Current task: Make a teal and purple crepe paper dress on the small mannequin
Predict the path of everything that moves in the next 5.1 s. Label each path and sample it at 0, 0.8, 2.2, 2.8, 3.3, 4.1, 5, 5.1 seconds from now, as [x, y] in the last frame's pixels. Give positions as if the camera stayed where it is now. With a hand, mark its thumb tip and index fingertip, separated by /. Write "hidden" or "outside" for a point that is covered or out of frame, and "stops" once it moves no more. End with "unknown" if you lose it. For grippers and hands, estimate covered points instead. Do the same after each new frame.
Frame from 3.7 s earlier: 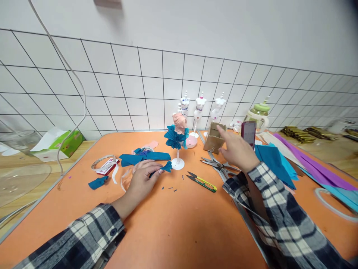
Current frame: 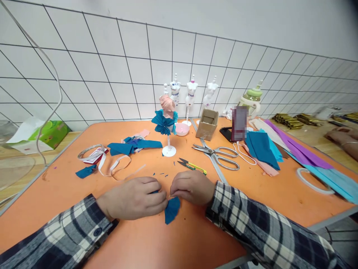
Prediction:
teal pleated crepe paper bow: [169, 203] [168, 166] [167, 199] [170, 188] [168, 182] [168, 168] [171, 170] [172, 172]
right hand: [171, 192]/[170, 198] [165, 175]/[170, 179] [162, 204]/[170, 202] [164, 203]/[166, 182] [171, 187]/[172, 188] [170, 175]/[173, 176] [171, 179]/[173, 179] [172, 182]/[172, 180]

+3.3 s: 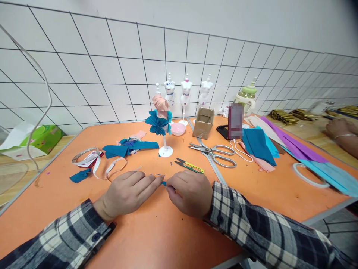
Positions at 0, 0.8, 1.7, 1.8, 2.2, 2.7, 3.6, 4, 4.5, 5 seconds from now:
teal pleated crepe paper bow: [164, 183] [165, 169] [167, 171] [168, 173] [170, 221] [167, 200] [168, 197] [166, 189] [168, 186] [166, 184]
left hand: [153, 182]/[166, 180] [165, 171]/[164, 183] [166, 174]/[164, 185] [163, 175]/[164, 182] [160, 206]/[164, 212] [155, 196]/[161, 196] [148, 195]/[162, 195] [160, 186]/[163, 185] [169, 183]/[164, 193] [169, 185]/[165, 193]
right hand: [167, 188]/[168, 190] [165, 176]/[169, 177] [167, 180]/[169, 180] [168, 183]/[169, 181] [167, 200]/[169, 200] [163, 183]/[167, 196] [161, 192]/[164, 191] [165, 184]/[163, 183] [168, 183]/[164, 182] [167, 186]/[166, 184]

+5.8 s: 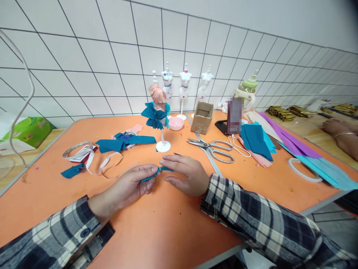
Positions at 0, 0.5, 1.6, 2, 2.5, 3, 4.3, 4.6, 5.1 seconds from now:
teal pleated crepe paper bow: [158, 171] [165, 161] [160, 164] [165, 164] [167, 166] [165, 171] [168, 165] [166, 175] [157, 184]
left hand: [158, 170]/[155, 179] [152, 161]/[160, 161] [167, 172]/[165, 170] [165, 173]/[163, 171] [162, 169]/[163, 162] [166, 171]/[166, 170] [159, 164]/[157, 165] [166, 172]/[168, 174] [169, 178]/[167, 184]
right hand: [167, 176]/[161, 165] [170, 166]/[170, 163] [164, 171]/[167, 168] [167, 169]/[169, 167] [168, 171]/[168, 168] [168, 168]/[170, 163] [175, 158]/[176, 159] [169, 167]/[168, 165] [165, 183]/[157, 176]

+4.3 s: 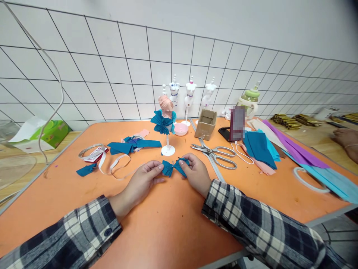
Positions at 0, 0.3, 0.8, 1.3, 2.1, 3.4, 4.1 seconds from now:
teal pleated crepe paper bow: [173, 168] [171, 177] [162, 185] [164, 182] [170, 179] [161, 165] [167, 170]
yellow and green thread snips: [191, 165] [191, 165] [191, 165] [191, 165] [191, 165] [175, 177] [177, 176]
left hand: [165, 166]/[163, 167] [172, 174]/[172, 176] [174, 180]/[171, 185] [163, 170]/[172, 167] [170, 178]/[172, 189] [161, 166]/[162, 172] [166, 172]/[166, 180]
right hand: [180, 161]/[181, 162] [173, 170]/[173, 168] [170, 185]/[163, 178] [174, 178]/[168, 178] [174, 178]/[171, 175] [171, 177]/[173, 176] [171, 176]/[173, 176]

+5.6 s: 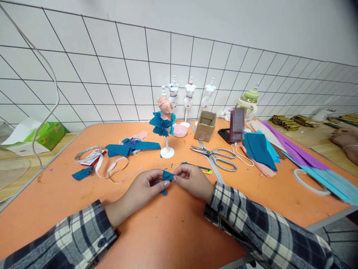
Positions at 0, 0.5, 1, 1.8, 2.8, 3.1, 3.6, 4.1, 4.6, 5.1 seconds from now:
teal pleated crepe paper bow: [166, 179] [163, 176] [166, 180] [173, 173] [166, 176] [171, 171] [163, 181] [162, 185] [168, 179] [171, 173]
left hand: [171, 182]/[170, 179] [164, 174]/[160, 171] [169, 176]/[163, 164] [170, 180]/[166, 180] [167, 173]/[164, 174] [165, 177]/[163, 156] [158, 182]/[166, 183] [158, 185]/[164, 187] [166, 183]/[168, 167] [170, 179]/[169, 179]
right hand: [171, 178]/[174, 178] [170, 177]/[175, 177] [164, 185]/[170, 170] [170, 182]/[172, 179] [167, 180]/[169, 175] [174, 174]/[173, 174] [173, 181]/[169, 182] [170, 188]/[168, 183] [165, 185]/[171, 183] [168, 178]/[174, 176]

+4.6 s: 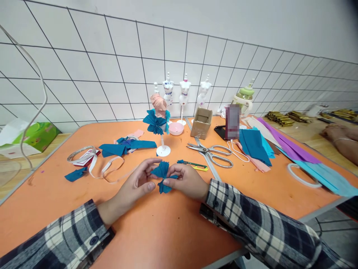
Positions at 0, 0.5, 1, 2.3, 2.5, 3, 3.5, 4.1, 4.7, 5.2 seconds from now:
left hand: [161, 181]/[163, 166] [165, 177]/[164, 177] [161, 176]/[161, 177] [163, 178]/[164, 178] [163, 177]/[166, 182] [166, 176]/[161, 184] [165, 176]/[161, 186] [162, 175]/[160, 181] stops
right hand: [160, 183]/[166, 181] [163, 177]/[170, 174] [164, 182]/[162, 168] [166, 179]/[167, 177] [168, 176]/[168, 178] [166, 178]/[168, 178] [169, 175]/[167, 177] [171, 175]/[163, 171] [170, 178]/[165, 179] [170, 179]/[162, 179]

